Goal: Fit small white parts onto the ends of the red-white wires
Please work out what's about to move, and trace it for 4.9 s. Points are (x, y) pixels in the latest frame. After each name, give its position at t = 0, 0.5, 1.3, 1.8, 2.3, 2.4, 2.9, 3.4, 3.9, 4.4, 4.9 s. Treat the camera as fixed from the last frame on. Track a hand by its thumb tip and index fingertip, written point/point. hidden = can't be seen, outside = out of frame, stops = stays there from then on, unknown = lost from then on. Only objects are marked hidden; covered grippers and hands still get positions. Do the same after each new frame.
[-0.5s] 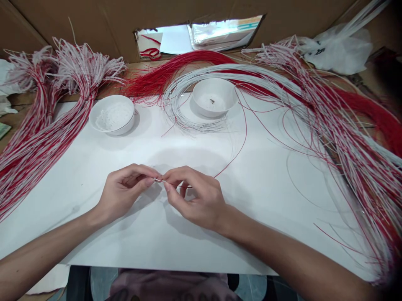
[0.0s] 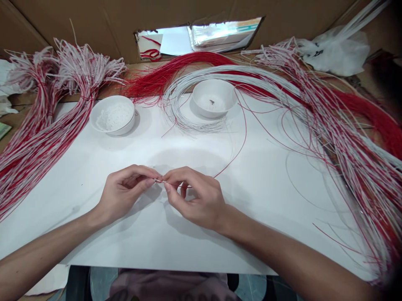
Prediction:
left hand: (155, 179)/(156, 178) (155, 180)/(157, 179) (153, 185)/(159, 183) (152, 186)/(159, 183) (151, 186)/(159, 184) (149, 182)/(158, 181) (152, 171)/(156, 162) (148, 169)/(156, 166) (154, 177)/(156, 174) (154, 178)/(156, 176) (153, 179)/(156, 178)
right hand: (170, 185)/(168, 187) (172, 185)/(168, 188) (168, 187)/(163, 189) (166, 187)/(161, 189) (166, 187)/(161, 187) (173, 182)/(166, 184) (172, 175)/(169, 179) (172, 174)/(170, 178) (170, 181)/(168, 185) stops

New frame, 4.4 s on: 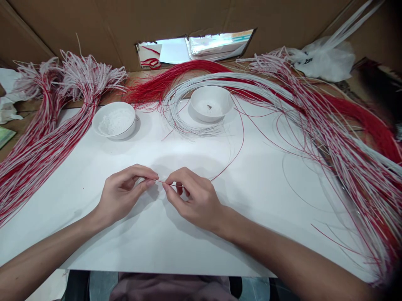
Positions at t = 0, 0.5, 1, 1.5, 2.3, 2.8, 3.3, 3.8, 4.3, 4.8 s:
small white sleeve: hidden hidden hidden hidden hidden hidden hidden hidden (147, 172) (156, 182)
left hand: (154, 181)/(156, 178) (153, 182)/(157, 181) (153, 186)/(155, 172) (153, 187)/(156, 177) (153, 186)/(161, 182) (150, 185)/(158, 182) (142, 170)/(148, 163) (140, 172)/(145, 170) (143, 172)/(145, 169) (152, 183)/(151, 180)
right hand: (170, 184)/(167, 188) (169, 186)/(168, 189) (169, 186)/(169, 191) (169, 187)/(168, 193) (166, 186)/(163, 185) (181, 182)/(169, 183) (170, 180)/(163, 183) (169, 180)/(165, 183) (169, 181)/(164, 182) (169, 184)/(164, 186)

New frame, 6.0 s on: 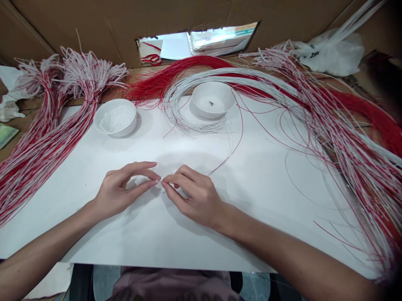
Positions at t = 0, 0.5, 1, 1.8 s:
left hand: (153, 183)/(156, 163) (153, 185)/(157, 166) (153, 187)/(158, 167) (153, 186)/(159, 171)

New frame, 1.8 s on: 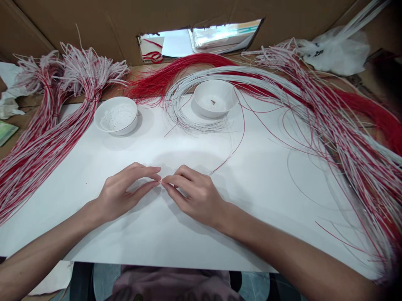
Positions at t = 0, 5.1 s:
thin red wire: (237, 147) (246, 145)

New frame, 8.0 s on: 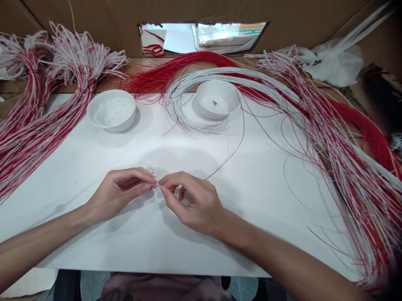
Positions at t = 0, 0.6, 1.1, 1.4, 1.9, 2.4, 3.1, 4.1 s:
thin red wire: (237, 150) (236, 151) (235, 152) (235, 152) (239, 152) (239, 151) (248, 152) (243, 151)
left hand: (151, 185)/(155, 185) (153, 187)/(156, 184) (153, 188)/(156, 187) (151, 188)/(154, 187) (148, 190)/(156, 190) (148, 185)/(156, 184) (149, 176)/(156, 175) (152, 183)/(155, 181)
right hand: (168, 189)/(163, 192) (167, 191)/(161, 194) (165, 191)/(163, 194) (164, 191)/(160, 193) (163, 190)/(158, 191) (171, 186)/(162, 184) (170, 179)/(169, 182) (169, 187)/(165, 189)

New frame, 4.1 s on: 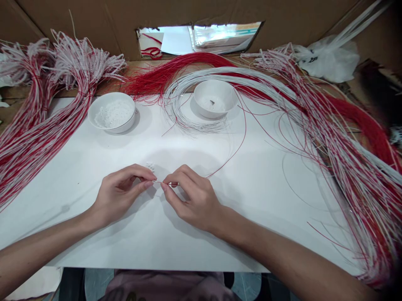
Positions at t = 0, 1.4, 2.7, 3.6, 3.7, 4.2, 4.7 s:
left hand: (152, 182)/(155, 180) (154, 185)/(156, 182) (151, 175)/(154, 171) (147, 179)/(152, 175) stops
right hand: (168, 185)/(165, 187) (164, 187)/(161, 187) (172, 177)/(167, 180) (168, 183)/(166, 184) stops

